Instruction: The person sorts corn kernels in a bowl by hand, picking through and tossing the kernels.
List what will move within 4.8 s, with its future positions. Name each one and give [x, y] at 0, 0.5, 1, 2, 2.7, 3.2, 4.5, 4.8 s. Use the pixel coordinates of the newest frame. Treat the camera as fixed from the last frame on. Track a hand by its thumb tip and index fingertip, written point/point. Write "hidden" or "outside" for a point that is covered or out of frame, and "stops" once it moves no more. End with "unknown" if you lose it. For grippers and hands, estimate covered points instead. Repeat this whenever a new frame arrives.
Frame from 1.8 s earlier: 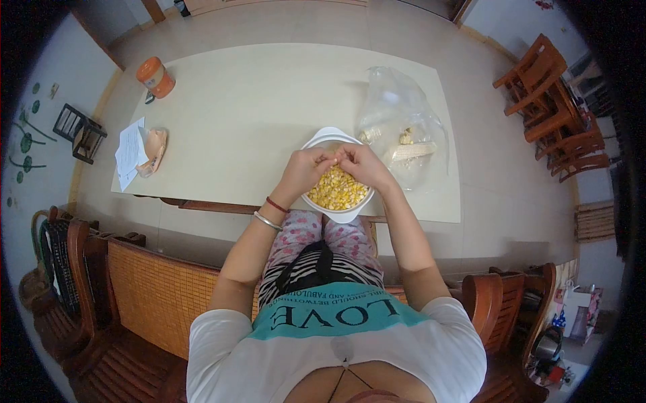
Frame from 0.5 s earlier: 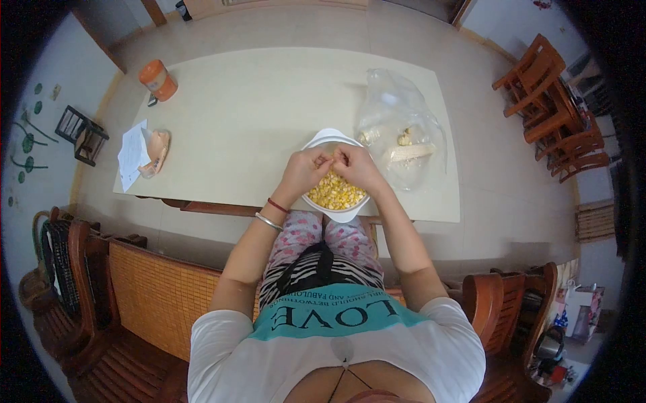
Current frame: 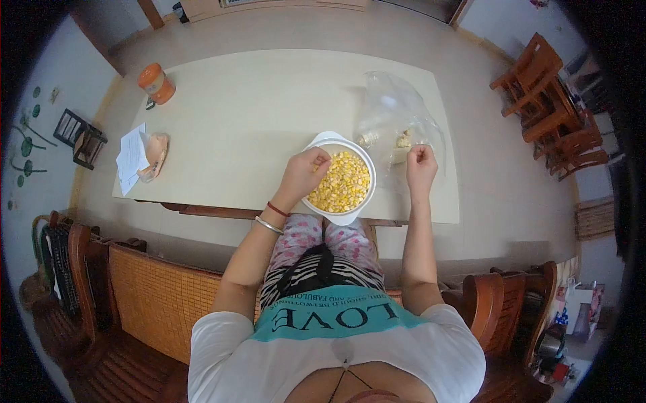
left hand: [329, 162]/[326, 159] [338, 188]/[339, 185] [343, 202]/[343, 196] [337, 157]/[338, 158] [338, 159]/[338, 163] [331, 159]/[329, 157] [342, 170]/[341, 169] [343, 173]/[342, 169]
right hand: [412, 153]/[412, 151] [405, 156]/[405, 155] [379, 162]/[379, 160] [344, 165]/[342, 162] [344, 163]/[344, 165] [404, 150]/[398, 156] [349, 170]/[348, 171] [349, 172]/[348, 170]

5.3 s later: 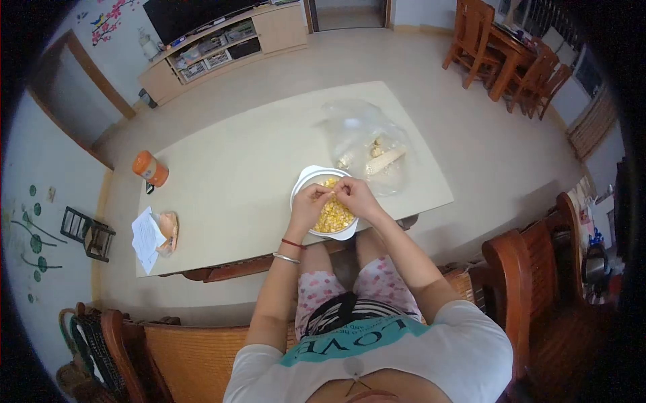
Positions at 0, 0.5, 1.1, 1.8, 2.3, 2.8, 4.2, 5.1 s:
yellow corn kernels: [333, 214] [333, 213] [334, 205] [336, 203] [332, 209] [330, 213] [337, 204] [333, 200]
left hand: [330, 195]/[328, 193] [330, 194]/[329, 193] [318, 192]/[316, 191] [347, 212]/[349, 208] [328, 188]/[327, 185] [328, 190]/[328, 187] [323, 194]/[322, 188] [344, 216]/[343, 211]
right hand: [337, 192]/[337, 194] [335, 194]/[336, 193] [349, 179]/[350, 179] [391, 158]/[391, 156] [339, 186]/[336, 187] [333, 183]/[333, 187] [392, 148]/[391, 156] [387, 159]/[389, 158]

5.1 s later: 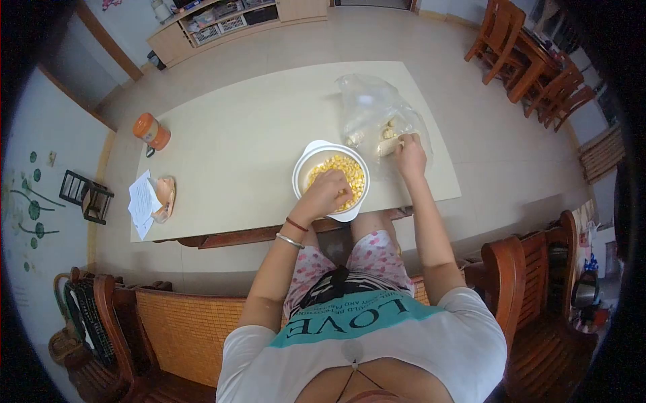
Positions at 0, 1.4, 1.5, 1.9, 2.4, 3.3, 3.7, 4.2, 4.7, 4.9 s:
yellow corn kernels: [338, 179] [332, 194] [332, 194] [333, 191] [343, 183] [333, 190] [336, 186] stops
left hand: [349, 197]/[348, 192] [329, 174]/[329, 172] [330, 174]/[329, 172] [327, 171]/[328, 170] [335, 187]/[336, 182] [323, 176]/[328, 171] [331, 193]/[332, 191] [333, 195]/[332, 194] stops
right hand: [399, 143]/[401, 143] [335, 173]/[334, 174] [335, 173]/[334, 174] [344, 168]/[343, 168] [391, 148]/[392, 145] [344, 155]/[344, 154] stops

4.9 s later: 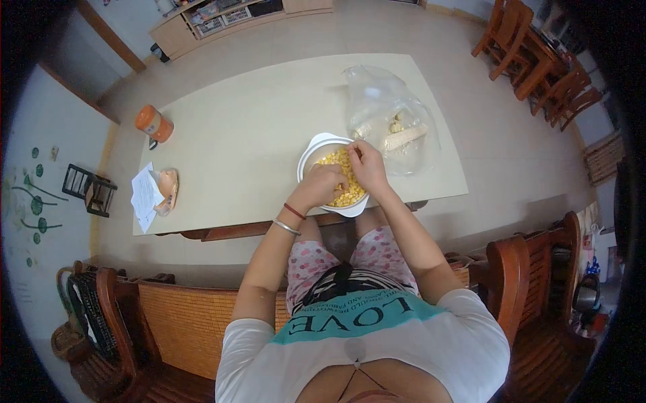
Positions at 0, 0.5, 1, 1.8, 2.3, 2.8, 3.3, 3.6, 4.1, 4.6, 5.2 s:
left hand: [341, 192]/[343, 189] [334, 169]/[330, 164] [336, 169]/[330, 163] [330, 165]/[328, 163] [331, 168]/[331, 164] [332, 194]/[331, 191] [335, 184]/[332, 181] [332, 175]/[330, 171] [327, 184]/[330, 178] [329, 172]/[325, 169] [329, 171]/[327, 167]
right hand: [351, 150]/[350, 149] [343, 165]/[342, 162] [339, 170]/[341, 167] [343, 166]/[342, 164] [333, 165]/[333, 169] [410, 128]/[411, 125] [349, 161]/[348, 156] [344, 167]/[344, 164] [350, 158]/[347, 159] [357, 153]/[352, 161] [362, 149]/[356, 159]

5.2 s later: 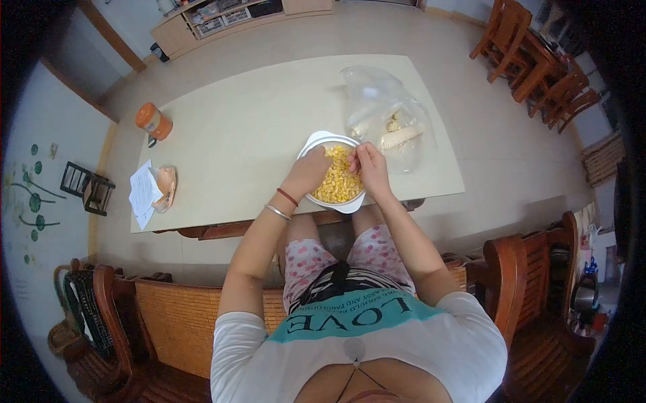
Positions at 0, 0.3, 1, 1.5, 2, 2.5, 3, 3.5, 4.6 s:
left hand: [326, 168]/[324, 164] [321, 162]/[322, 162] [332, 173]/[331, 171] [335, 168]/[333, 160] [334, 168]/[333, 163] [332, 167]/[330, 163] [203, 301]/[183, 284] outside [319, 153]/[320, 153]
right hand: [360, 146]/[353, 156] [362, 145]/[355, 155] [360, 148]/[354, 155] [340, 167]/[338, 167] [337, 171]/[342, 170] [365, 153]/[364, 155] [404, 137]/[407, 134] [358, 159]/[355, 152] [341, 162]/[341, 160]

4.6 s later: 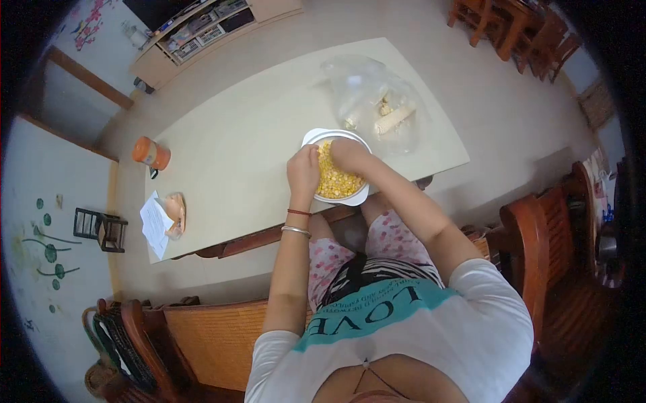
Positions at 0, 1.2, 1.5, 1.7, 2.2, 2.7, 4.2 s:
left hand: [315, 151]/[316, 151] [325, 165]/[326, 165] [325, 164]/[324, 164] [325, 164]/[323, 163] [323, 157]/[321, 157] stops
right hand: [339, 156]/[339, 153] [337, 164]/[338, 163] [336, 162]/[336, 162] [335, 162]/[337, 162] [328, 158]/[330, 159] [325, 159]/[333, 157] [328, 151]/[328, 156]

